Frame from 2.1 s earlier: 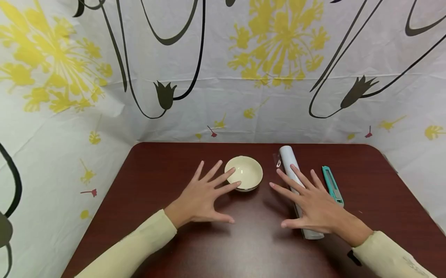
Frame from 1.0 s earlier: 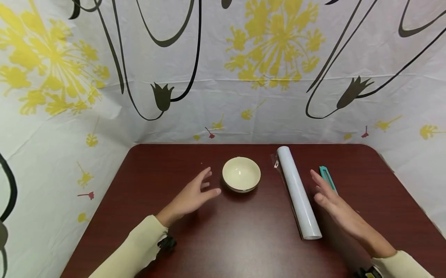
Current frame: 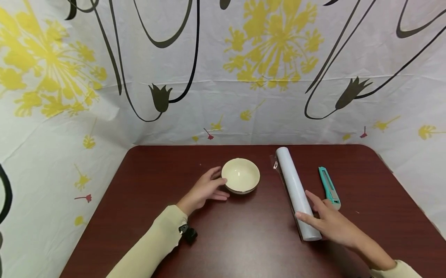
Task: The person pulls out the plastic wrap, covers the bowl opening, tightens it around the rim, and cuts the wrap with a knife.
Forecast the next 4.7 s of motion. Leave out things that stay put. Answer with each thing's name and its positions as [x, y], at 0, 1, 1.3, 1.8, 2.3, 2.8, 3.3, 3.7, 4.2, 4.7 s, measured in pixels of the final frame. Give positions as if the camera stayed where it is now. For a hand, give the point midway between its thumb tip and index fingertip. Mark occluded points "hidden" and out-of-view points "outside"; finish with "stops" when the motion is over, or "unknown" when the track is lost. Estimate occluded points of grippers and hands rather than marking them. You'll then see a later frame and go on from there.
cream bowl: [240, 176] [240, 176] [241, 177] [243, 184] [250, 195] [256, 200] [260, 204] stops
roll of plastic wrap: [296, 191] [303, 190] [302, 190] [296, 187] [285, 183] [271, 179] [262, 175] [257, 173] [253, 172] [252, 171]
left hand: [227, 173] [229, 172] [230, 173] [232, 180] [238, 190] [244, 194] [247, 198] stops
right hand: [307, 201] [314, 207] [316, 207] [313, 202] [307, 197] [299, 187] [293, 176] [288, 171] [283, 167] [282, 166]

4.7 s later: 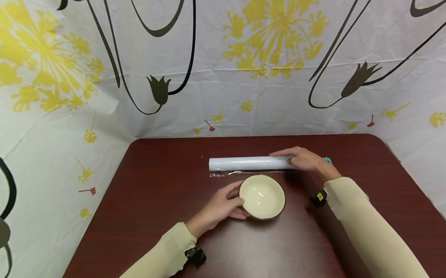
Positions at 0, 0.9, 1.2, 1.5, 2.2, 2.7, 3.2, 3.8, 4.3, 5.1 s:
left hand: [249, 191] [224, 172] [224, 171] [221, 169] [221, 167] [220, 166] [220, 165] [218, 159] [217, 152] [216, 139]
right hand: [285, 158] [285, 159] [284, 159] [284, 159] [289, 169] [293, 167] [296, 165] [298, 159] [300, 155] [305, 142]

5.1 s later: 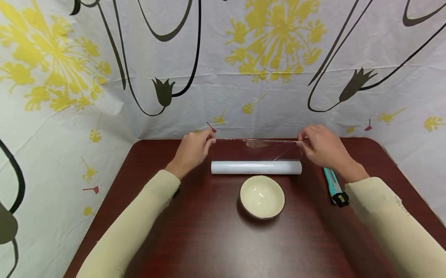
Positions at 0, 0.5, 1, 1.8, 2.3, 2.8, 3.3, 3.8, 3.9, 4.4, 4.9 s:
left hand: [218, 140] [218, 133] [218, 123] [217, 113] [217, 113] [214, 127] [210, 147] [209, 169] [209, 174] [207, 195] [208, 212]
right hand: [304, 144] [306, 135] [309, 127] [314, 116] [317, 113] [326, 128] [336, 149] [341, 172] [342, 178] [341, 202] [343, 222]

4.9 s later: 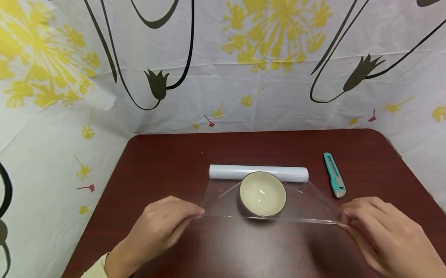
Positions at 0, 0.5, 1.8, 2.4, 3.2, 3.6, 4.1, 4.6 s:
left hand: [206, 215] [208, 229] [214, 240] [215, 238] [215, 240] [214, 238] [211, 234] [219, 214]
right hand: [349, 225] [343, 238] [330, 246] [325, 243] [325, 245] [327, 245] [329, 244] [338, 235]

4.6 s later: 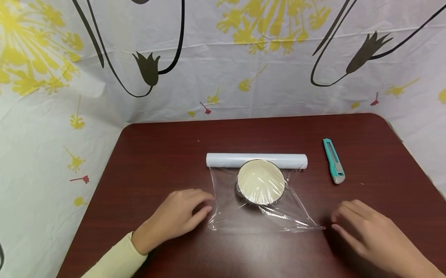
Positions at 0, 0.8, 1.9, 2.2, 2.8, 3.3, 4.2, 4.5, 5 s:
left hand: [217, 205] [255, 184] [255, 183] [256, 184] [256, 187] [256, 185] [255, 188] [252, 186] [250, 186]
right hand: [337, 224] [277, 186] [273, 188] [274, 188] [275, 188] [276, 189] [277, 188] stops

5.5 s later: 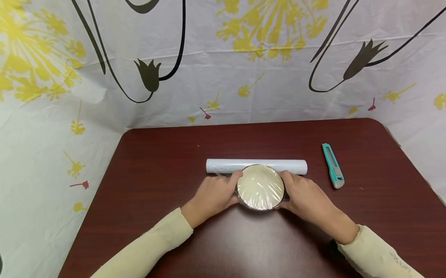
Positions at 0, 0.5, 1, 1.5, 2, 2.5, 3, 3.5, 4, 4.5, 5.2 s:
cream bowl: [261, 188] [260, 188] [260, 188] [260, 189] [260, 189] [260, 190] [259, 189] [258, 189] [257, 188] [257, 189] [253, 184]
left hand: [244, 186] [242, 186] [241, 184] [249, 192] [244, 195] [245, 198] [238, 189] [241, 188] [243, 189] [244, 189] [238, 182]
right hand: [281, 192] [282, 191] [288, 185] [279, 195] [281, 196] [280, 195] [281, 192] [282, 187] [289, 181] [300, 165] [299, 175]

